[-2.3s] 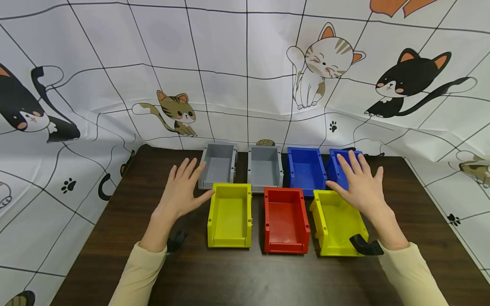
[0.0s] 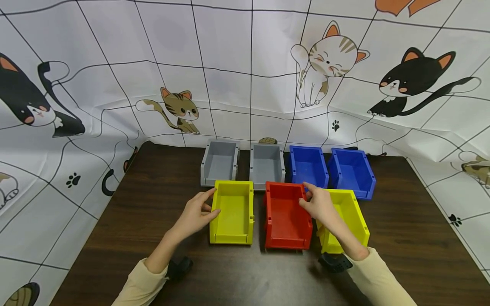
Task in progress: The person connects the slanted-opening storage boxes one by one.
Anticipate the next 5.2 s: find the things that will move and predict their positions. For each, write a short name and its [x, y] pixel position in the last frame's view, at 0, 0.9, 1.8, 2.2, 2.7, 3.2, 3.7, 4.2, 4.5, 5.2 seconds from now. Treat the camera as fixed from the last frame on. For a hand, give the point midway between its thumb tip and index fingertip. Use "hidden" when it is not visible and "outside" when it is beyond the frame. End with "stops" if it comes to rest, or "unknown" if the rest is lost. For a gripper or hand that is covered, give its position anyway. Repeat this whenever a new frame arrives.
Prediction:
red storage box: [288, 215] [280, 205] [281, 204] [280, 203] [278, 203] [277, 206] stops
right hand: [298, 190] [291, 179] [291, 178] [290, 178] [290, 180] [289, 182] [288, 186] [273, 180] [253, 192] [249, 195]

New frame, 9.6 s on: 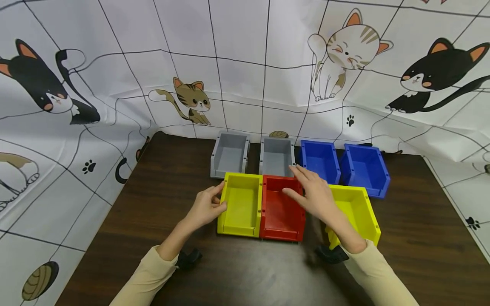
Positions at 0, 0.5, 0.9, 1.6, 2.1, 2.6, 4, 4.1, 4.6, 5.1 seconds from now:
yellow storage box: [351, 217] [351, 217] [351, 218] [351, 217] [343, 207] [333, 203] [331, 205] [330, 205] [330, 206] [328, 209]
right hand: [284, 179] [339, 183] [362, 195] [366, 201] [358, 190] [348, 186] [324, 180] [314, 184] [304, 188] [301, 192]

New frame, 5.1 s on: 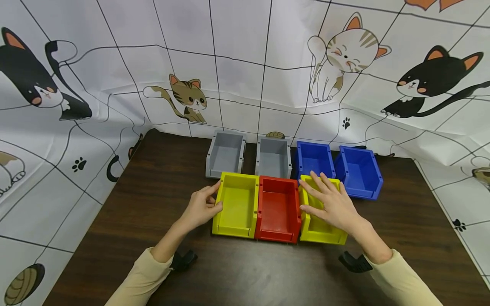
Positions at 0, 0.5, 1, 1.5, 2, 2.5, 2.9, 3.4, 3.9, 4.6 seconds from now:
yellow storage box: [236, 205] [236, 204] [236, 205] [235, 205] [236, 205] [236, 205] [227, 205] [216, 203] [206, 201] [202, 199]
red storage box: [278, 209] [278, 209] [278, 209] [278, 209] [278, 209] [278, 209] [269, 211] [257, 209] [246, 205] [242, 203]
yellow storage box: [323, 210] [319, 213] [318, 214] [320, 214] [320, 214] [320, 214] [311, 215] [299, 214] [288, 210] [284, 207]
blue storage box: [358, 172] [358, 172] [358, 172] [358, 172] [358, 172] [358, 173] [358, 172] [358, 173] [364, 176] [369, 187]
left hand: [219, 192] [219, 192] [218, 192] [218, 192] [218, 193] [218, 192] [209, 190] [198, 188] [187, 187] [183, 185]
right hand: [298, 193] [295, 197] [293, 198] [325, 172] [361, 161] [373, 163] [372, 166] [372, 167] [379, 171] [386, 181]

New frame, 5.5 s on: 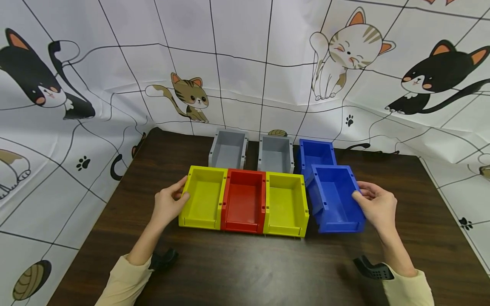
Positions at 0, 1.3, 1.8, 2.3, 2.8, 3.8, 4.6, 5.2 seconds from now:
blue storage box: [335, 199] [333, 201] [332, 202] [332, 203] [329, 205] stops
right hand: [353, 187] [348, 190] [312, 187] [305, 189] [303, 191] [299, 197] [329, 146] [327, 150]

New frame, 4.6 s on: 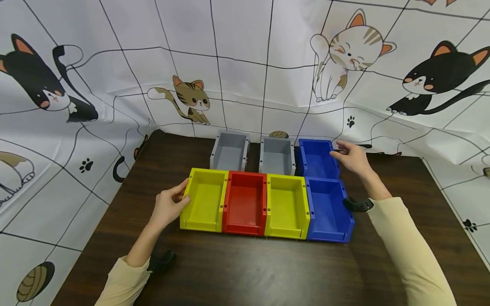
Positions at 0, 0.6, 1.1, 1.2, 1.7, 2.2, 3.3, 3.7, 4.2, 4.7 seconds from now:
blue storage box: [318, 162] [319, 161] [323, 161] [328, 162] [360, 168] [390, 181] [381, 206] stops
right hand: [330, 148] [328, 151] [335, 153] [339, 153] [375, 158] [405, 170] [392, 190] [391, 191] [380, 178] [349, 187]

